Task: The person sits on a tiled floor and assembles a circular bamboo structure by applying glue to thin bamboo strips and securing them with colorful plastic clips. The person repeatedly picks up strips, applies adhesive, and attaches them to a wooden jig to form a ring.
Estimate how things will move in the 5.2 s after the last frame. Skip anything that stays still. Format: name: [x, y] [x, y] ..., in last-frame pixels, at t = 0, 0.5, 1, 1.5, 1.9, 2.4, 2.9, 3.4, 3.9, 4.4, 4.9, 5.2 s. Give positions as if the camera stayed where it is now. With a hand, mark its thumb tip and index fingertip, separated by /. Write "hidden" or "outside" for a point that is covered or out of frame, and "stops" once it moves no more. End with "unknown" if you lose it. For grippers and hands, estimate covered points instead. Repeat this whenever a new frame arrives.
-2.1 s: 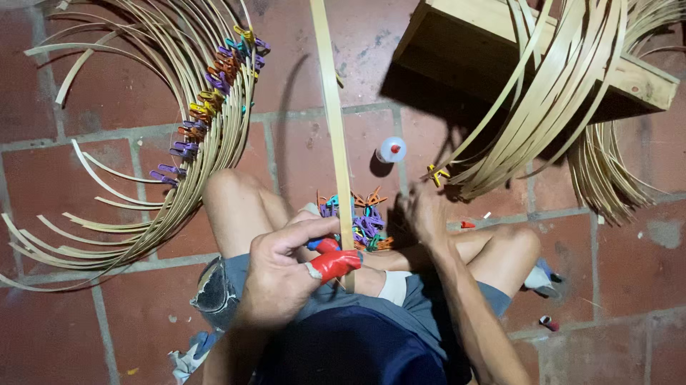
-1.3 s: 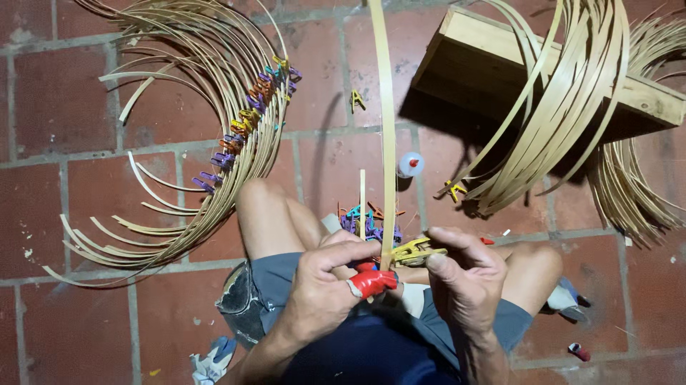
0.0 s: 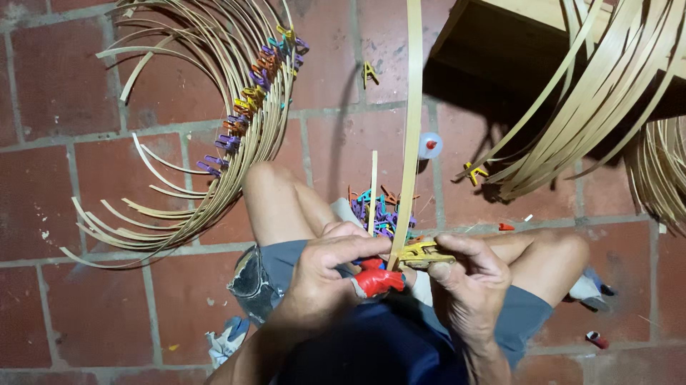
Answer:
long joined bamboo strip: [404, 219] [296, 188] [398, 225] [410, 156] [278, 194] [122, 145] [212, 166] [199, 167] [199, 167] [199, 167] [199, 167] hidden
yellow plastic clip: [424, 255] [352, 218] [394, 273] [338, 250] [288, 229] hidden hidden hidden hidden hidden hidden hidden
orange plastic clip: hidden hidden [435, 188] [292, 226] [215, 228] [120, 164] [165, 171] [197, 175] stops
left hand: [381, 282]/[388, 242] [305, 264]/[294, 212] [360, 295]/[359, 262] [346, 297]/[336, 261] [243, 265]/[231, 229] [118, 179]/[127, 174] [200, 180]/[205, 172] [184, 214]/[211, 189] [288, 312]/[333, 232] [298, 301]/[364, 238] [382, 304]/[384, 221] [400, 209]/[405, 201]
right hand: [438, 267]/[444, 237] [429, 199]/[428, 191] [426, 190]/[434, 171] [333, 288]/[307, 273] [395, 219]/[335, 134] [433, 220]/[435, 210] [442, 235]/[444, 231] [341, 218]/[336, 204] [373, 278]/[366, 263] [403, 299]/[390, 268] [393, 270]/[407, 265] [425, 227]/[426, 221]

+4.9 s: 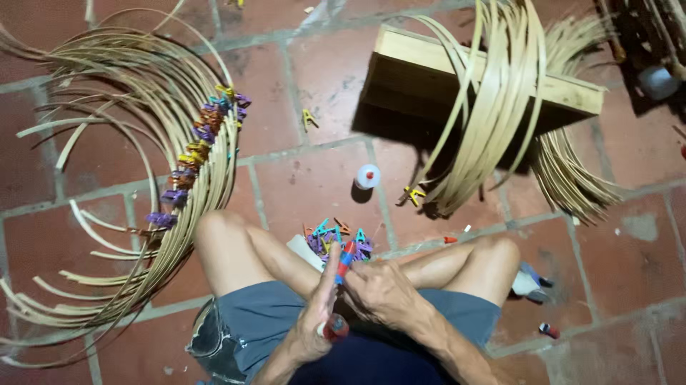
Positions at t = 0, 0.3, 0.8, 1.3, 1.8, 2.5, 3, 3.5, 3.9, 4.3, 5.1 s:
curved bamboo strip: [462, 96] [462, 96] [467, 85] [403, 122] [275, 230] [337, 250] [345, 270] [341, 274] [357, 274] [350, 274] [342, 272]
bundle of wide bamboo strips: [498, 105] [498, 105] [498, 105] [498, 105] [498, 105] [503, 102] [501, 103] [507, 101] [514, 100] [514, 95] [516, 92]
left hand: [332, 321]/[331, 247] [347, 235]/[353, 227] [424, 166]/[414, 149] [365, 112]/[380, 125] [281, 148]/[307, 132] [272, 234]/[279, 203] [242, 251]/[247, 210] [248, 256]/[253, 217] [267, 269]/[272, 214] [279, 258]/[274, 211] [287, 258]/[279, 214]
right hand: [347, 292]/[359, 285] [371, 248]/[372, 242] [439, 178]/[440, 177] [400, 247]/[401, 243] [368, 259]/[364, 250] [487, 154]/[490, 143] [479, 151]/[481, 148] [486, 140]/[483, 136] [496, 130]/[495, 121] [475, 138]/[470, 131] [485, 127]/[480, 131]

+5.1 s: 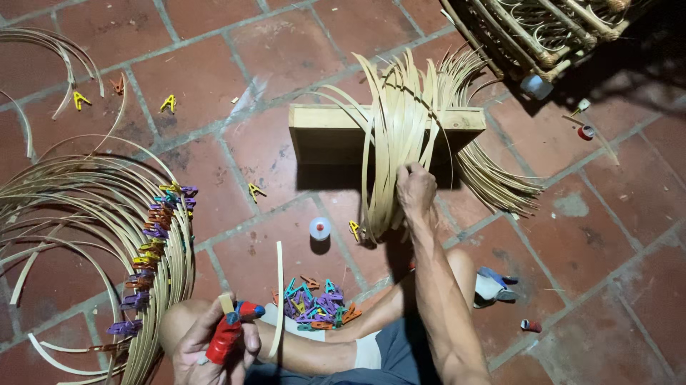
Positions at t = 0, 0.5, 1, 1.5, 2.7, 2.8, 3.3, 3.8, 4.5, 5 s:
curved bamboo strip: [275, 342] [271, 344] [269, 348] [249, 274] [234, 294] [233, 295] [225, 302] [239, 313] [289, 374] [281, 382]
curved bamboo strip: [431, 144] [435, 133] [424, 106] [329, 148] [244, 185] [245, 184] [246, 188] [223, 234] [207, 238] [215, 230]
bundle of wide bamboo strips: [398, 139] [396, 140] [353, 160] stops
left hand: [238, 340]/[222, 297] [235, 346]/[226, 301] [230, 343]/[226, 302] [253, 330]/[250, 299] [257, 326]/[250, 297] [258, 330]/[250, 299] [276, 328]/[263, 303] [289, 349]/[268, 314] [278, 360]/[261, 317] [279, 353]/[261, 314]
right hand: [404, 164]/[403, 168] [414, 157]/[416, 159] [416, 120]/[414, 105] [328, 103]/[320, 99] [239, 245]/[243, 248] [242, 245]/[241, 247] [265, 304]/[242, 265] [260, 340]/[239, 269] [323, 253]/[341, 223] [307, 242]/[317, 219]

